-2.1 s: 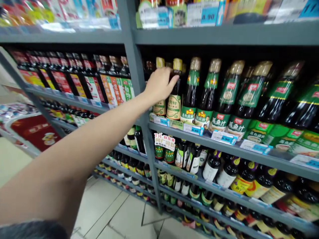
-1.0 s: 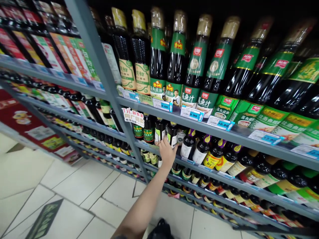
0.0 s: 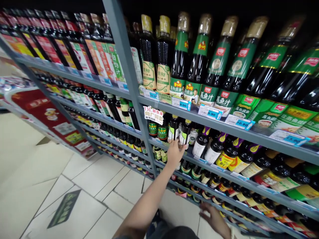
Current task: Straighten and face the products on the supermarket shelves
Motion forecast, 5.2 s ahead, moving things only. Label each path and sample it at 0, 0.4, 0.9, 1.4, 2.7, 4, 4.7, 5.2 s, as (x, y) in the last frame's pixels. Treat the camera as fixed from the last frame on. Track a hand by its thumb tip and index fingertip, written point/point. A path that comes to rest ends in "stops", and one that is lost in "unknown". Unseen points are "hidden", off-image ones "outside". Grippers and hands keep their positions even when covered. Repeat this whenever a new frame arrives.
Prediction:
left hand: (184, 144)/(179, 140) (176, 127)/(170, 124) (176, 127)/(171, 128) (176, 128)/(171, 126) (203, 136)/(198, 129) (207, 135)/(202, 132) (207, 138)/(204, 131) (220, 144)/(213, 133)

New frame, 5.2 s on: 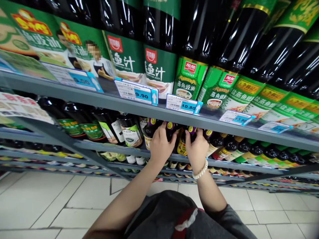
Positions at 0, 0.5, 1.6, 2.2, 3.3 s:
right hand: (187, 131)/(194, 129) (206, 133)/(213, 132) (205, 140)/(208, 135) (221, 135)/(226, 135) (247, 142)/(250, 141)

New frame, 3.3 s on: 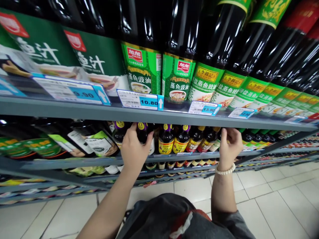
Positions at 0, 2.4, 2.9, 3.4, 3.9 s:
dark sauce bottle with white label and purple neck: (143, 135) (150, 140) stops
left hand: (152, 134)/(137, 122) outside (213, 233)/(210, 226) (219, 223)/(217, 216) (215, 220)/(210, 215)
right hand: (222, 131)/(226, 129) (229, 130)/(231, 127) (266, 135)/(266, 130) (247, 132)/(251, 128) (246, 164)/(244, 162)

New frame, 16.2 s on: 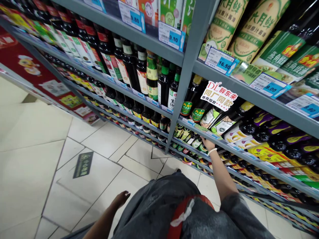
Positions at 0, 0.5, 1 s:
left hand: (128, 193)/(129, 195) (124, 200)/(125, 203) unknown

